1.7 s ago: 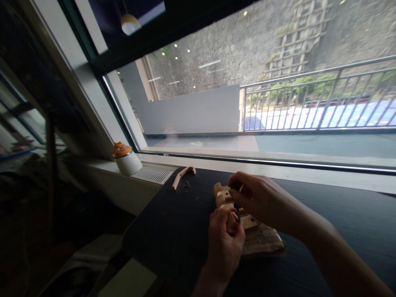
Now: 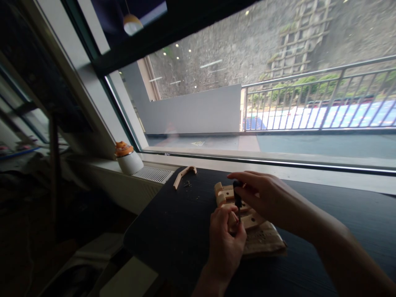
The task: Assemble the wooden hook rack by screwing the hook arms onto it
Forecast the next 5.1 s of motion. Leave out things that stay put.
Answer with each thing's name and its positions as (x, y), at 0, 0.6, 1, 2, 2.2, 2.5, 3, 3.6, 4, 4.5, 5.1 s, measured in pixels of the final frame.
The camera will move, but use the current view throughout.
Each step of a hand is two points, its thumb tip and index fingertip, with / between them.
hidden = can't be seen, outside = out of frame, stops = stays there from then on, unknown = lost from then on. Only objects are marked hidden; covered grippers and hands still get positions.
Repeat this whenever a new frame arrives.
right hand: (236, 187)/(226, 181) (234, 187)/(229, 185) (235, 189)/(224, 187) (236, 188)/(227, 188) (234, 189)/(225, 187) (235, 188)/(232, 186) (237, 187)/(231, 186) (240, 186)/(238, 183) (243, 186)/(239, 185) (236, 188)/(234, 184) (236, 186)/(231, 182)

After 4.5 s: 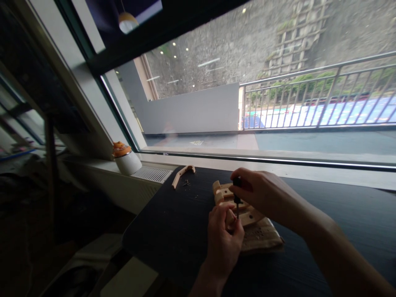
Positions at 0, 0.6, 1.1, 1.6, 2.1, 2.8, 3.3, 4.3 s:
left hand: (234, 221)/(236, 207) (235, 221)/(236, 207) (235, 221)/(235, 207) (234, 220)/(233, 206) (237, 228)/(236, 205) stops

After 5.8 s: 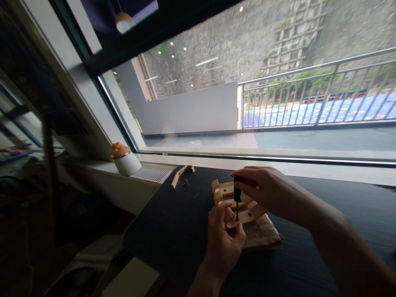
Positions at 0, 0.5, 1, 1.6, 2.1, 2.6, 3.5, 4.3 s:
right hand: (237, 182)/(229, 182) (234, 185)/(223, 181) (232, 186)/(228, 187) (231, 185)/(228, 187) (231, 187)/(235, 188) (231, 185)/(231, 190) (232, 189)/(228, 193) (235, 188)/(229, 189)

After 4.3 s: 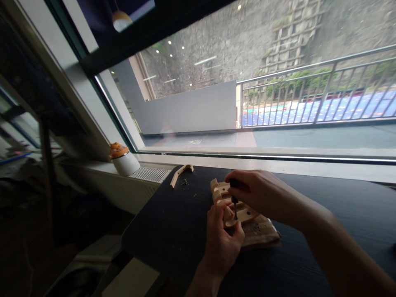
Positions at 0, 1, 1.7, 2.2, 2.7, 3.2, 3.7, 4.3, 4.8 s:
right hand: (233, 187)/(228, 188) (230, 187)/(228, 190) (229, 188)/(225, 191) (233, 187)/(235, 189) (233, 187)/(231, 192) (231, 192)/(226, 196) (229, 188)/(230, 194) (230, 187)/(231, 189) (233, 188)/(234, 191)

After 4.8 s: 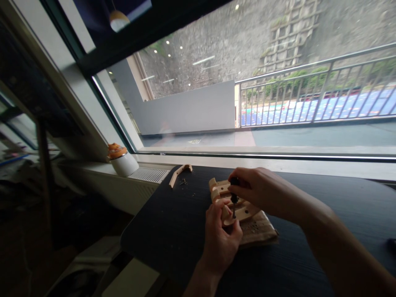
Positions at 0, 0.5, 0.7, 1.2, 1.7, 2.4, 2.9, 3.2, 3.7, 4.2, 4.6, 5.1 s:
right hand: (231, 186)/(232, 190) (227, 192)/(222, 195) (229, 187)/(234, 191) (227, 191)/(223, 195) (228, 192)/(223, 194) (228, 194)/(219, 195) (230, 189)/(233, 190) (228, 190)/(220, 193) (231, 185)/(224, 183) (233, 188)/(230, 188) (226, 193)/(223, 196) (228, 189)/(237, 193)

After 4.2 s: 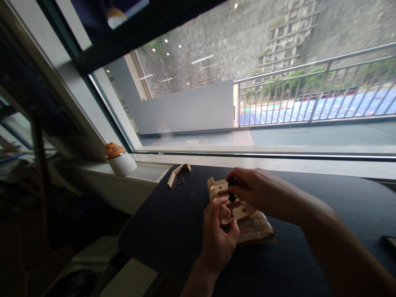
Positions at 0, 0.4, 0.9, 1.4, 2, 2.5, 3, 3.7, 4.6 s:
right hand: (231, 187)/(228, 187) (224, 192)/(221, 195) (225, 188)/(234, 192) (226, 194)/(235, 200) (233, 190)/(227, 179) (231, 191)/(221, 178) (242, 194)/(233, 191) (231, 189)/(227, 191) (230, 184)/(224, 185)

